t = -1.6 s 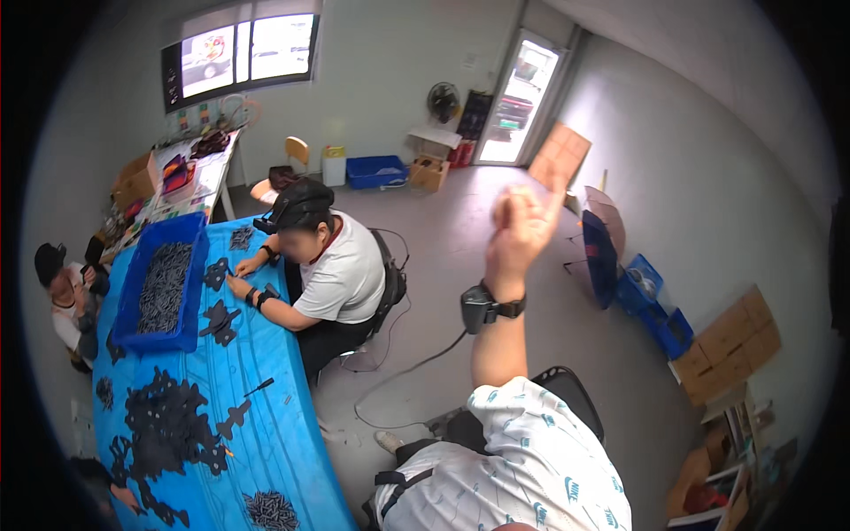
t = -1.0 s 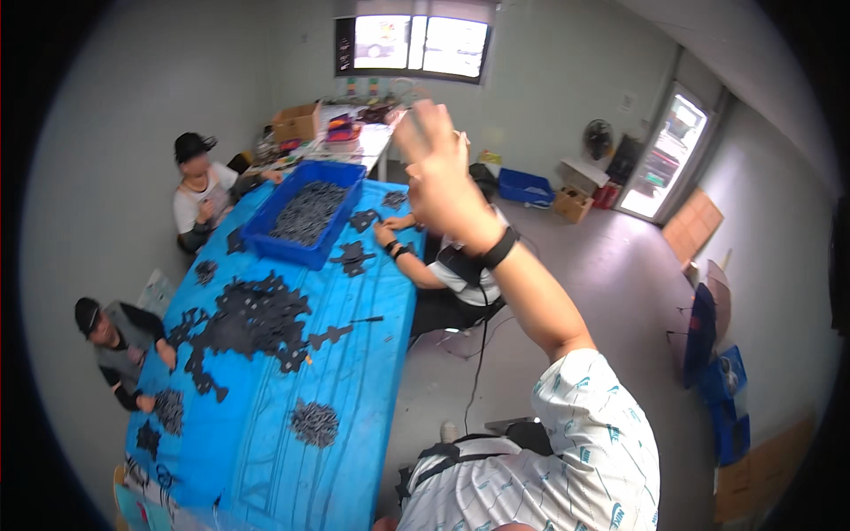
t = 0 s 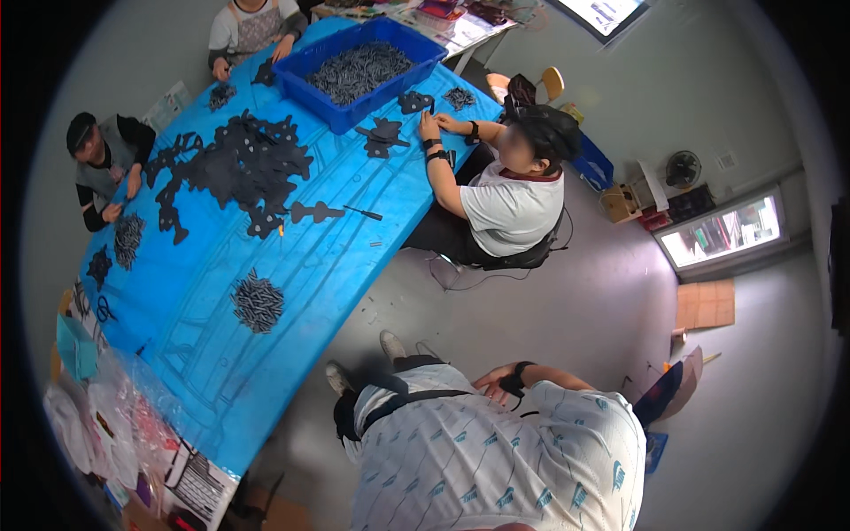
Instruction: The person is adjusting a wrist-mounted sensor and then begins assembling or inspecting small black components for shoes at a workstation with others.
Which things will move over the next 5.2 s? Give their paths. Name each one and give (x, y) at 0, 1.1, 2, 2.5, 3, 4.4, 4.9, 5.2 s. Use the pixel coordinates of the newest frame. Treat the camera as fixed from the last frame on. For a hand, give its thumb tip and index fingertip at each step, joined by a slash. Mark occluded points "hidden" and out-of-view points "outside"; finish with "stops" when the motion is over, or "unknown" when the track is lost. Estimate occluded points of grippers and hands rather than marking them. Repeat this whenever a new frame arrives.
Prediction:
black folding chair: hidden (454, 444) (473, 435) (477, 427) (478, 443) (453, 440) (450, 442) (439, 408)
left hand: (357, 408)/(359, 411) (479, 451)/(478, 453) (542, 428)/(552, 429) (538, 476)/(543, 475) (472, 515)/(466, 515) (398, 452)/(395, 452) (411, 464)/(410, 463) (401, 444)/(400, 442)
right hand: (475, 382)/(474, 393) (595, 333)/(603, 330) (573, 305)/(581, 306) (531, 373)/(534, 374) (534, 406)/(533, 403) (431, 368)/(431, 367) (437, 364)/(438, 363) (425, 343)/(425, 343)

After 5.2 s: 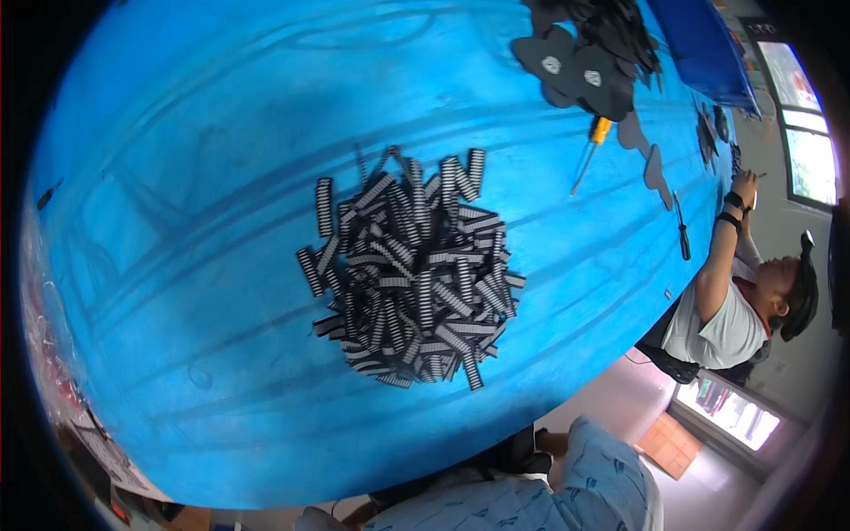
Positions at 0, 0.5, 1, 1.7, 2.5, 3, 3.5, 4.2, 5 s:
black folding chair: (472, 439) (482, 365) (517, 429) (489, 384) (506, 395) stops
small black-and-white striped strip: (667, 295) (667, 295) (667, 295) (667, 295) (667, 295) (667, 295) (667, 295) (630, 241) (608, 282)
left hand: (393, 444)/(390, 437) (322, 436)/(321, 429) (377, 409)/(376, 400) (384, 414)/(386, 395) (352, 444)/(352, 427) (320, 450)/(326, 439) (279, 374)/(281, 357) (215, 347)/(212, 330) (406, 389)/(405, 369)
right hand: (507, 360)/(502, 354) (473, 412)/(468, 403) (515, 371)/(506, 364) (457, 394)/(456, 395) (445, 380)/(447, 375) (477, 424)/(478, 426) (628, 277)/(630, 270) (604, 203)/(605, 200) (717, 375)/(725, 361)

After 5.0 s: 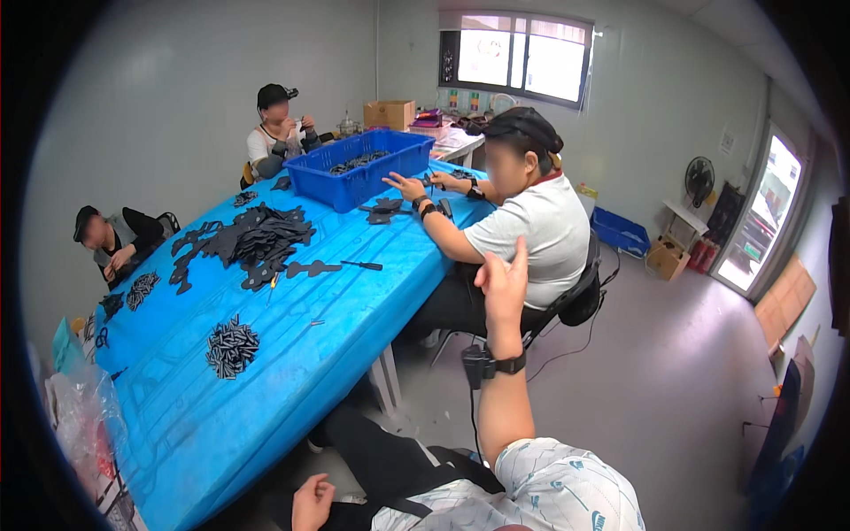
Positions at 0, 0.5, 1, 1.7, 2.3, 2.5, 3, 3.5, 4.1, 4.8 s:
left hand: (329, 489)/(324, 476) (302, 511)/(284, 504) (308, 526)/outside (347, 524)/(330, 521) (170, 474)/(163, 466) (178, 435)/(166, 421) (150, 360)/(130, 354) (143, 379)/(123, 345) (138, 383)/(117, 350) (122, 391)/(103, 359)
right hand: (488, 253)/(521, 236) (376, 432)/(381, 427) (382, 463)/(386, 456) (419, 461)/(417, 440) (417, 433)/(411, 425) (340, 397)/(335, 395) (282, 395)/(279, 395) (278, 395)/(275, 393) (276, 398)/(272, 393) (266, 407)/(264, 400)

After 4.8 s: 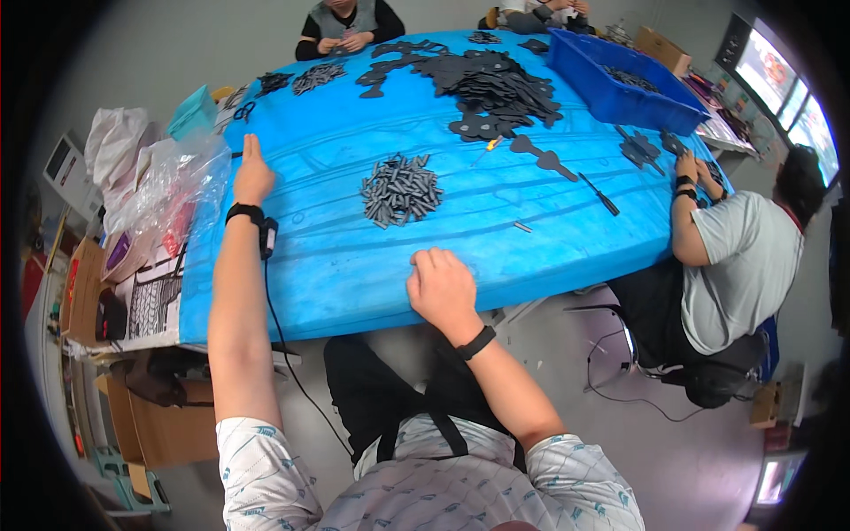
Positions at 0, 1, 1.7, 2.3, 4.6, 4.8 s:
black scissors: (243, 114) (243, 114) (243, 114) (243, 114) (305, 252) (306, 254)
left hand: (256, 169)/(249, 134) (358, 256)/(356, 236) (275, 223)/(273, 217) (322, 143)/(306, 151) (286, 284)/(272, 282) (294, 278)/(278, 278)
right hand: (418, 272)/(421, 265) (535, 240)/(543, 231) (522, 224)/(526, 222) (521, 232)/(523, 233) (502, 227)/(505, 224) (506, 226)/(508, 224)

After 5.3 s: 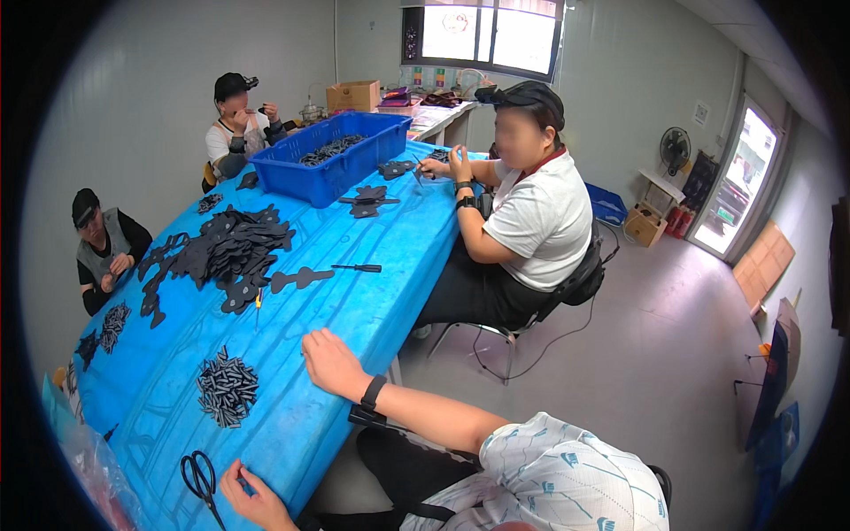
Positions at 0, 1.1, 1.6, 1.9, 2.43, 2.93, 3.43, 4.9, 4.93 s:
small black-and-white striped strip: hidden (272, 470) (289, 478) (286, 476) (291, 483) (284, 497) (296, 498) (350, 492) (347, 491)
left hand: (242, 470)/(236, 470) (278, 469)/(283, 469) (293, 477)/(294, 477) (292, 476)/(295, 481) (296, 481)/(303, 487) (282, 500)/(293, 504) (300, 502)/(306, 504) (353, 495)/(350, 496) (349, 495)/(346, 497)
right hand: (310, 356)/(310, 352) (281, 472)/(284, 466) (297, 481)/(297, 473) (297, 479)/(292, 469) (298, 486)/(302, 480) (298, 494)/(301, 489) (303, 498)/(307, 493) (307, 421)/(295, 387) (308, 417)/(299, 383)

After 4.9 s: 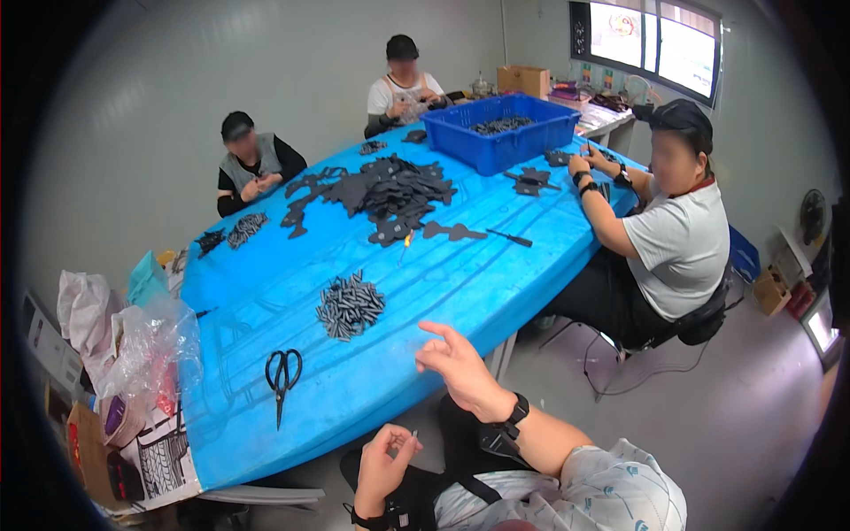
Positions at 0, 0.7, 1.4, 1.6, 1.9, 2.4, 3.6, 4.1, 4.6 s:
small black-and-white striped strip: (414, 434) (380, 446) (389, 433) (382, 428) (392, 435) (394, 453) hidden hidden hidden
left hand: (413, 439)/(410, 439) (381, 448)/(379, 449) (391, 434)/(389, 436) (381, 431)/(379, 434) (391, 437)/(389, 443) (392, 452)/(392, 455) (297, 497)/(299, 501) (320, 443)/(321, 446) (345, 434)/(344, 439)
right hand: (419, 354)/(421, 324) (442, 356)/(494, 282) (402, 409)/(405, 402) (393, 412)/(371, 382) (387, 408)/(370, 354) (399, 375)/(407, 394) (307, 249)/(300, 243) (368, 415)/(352, 391) (395, 404)/(398, 396)

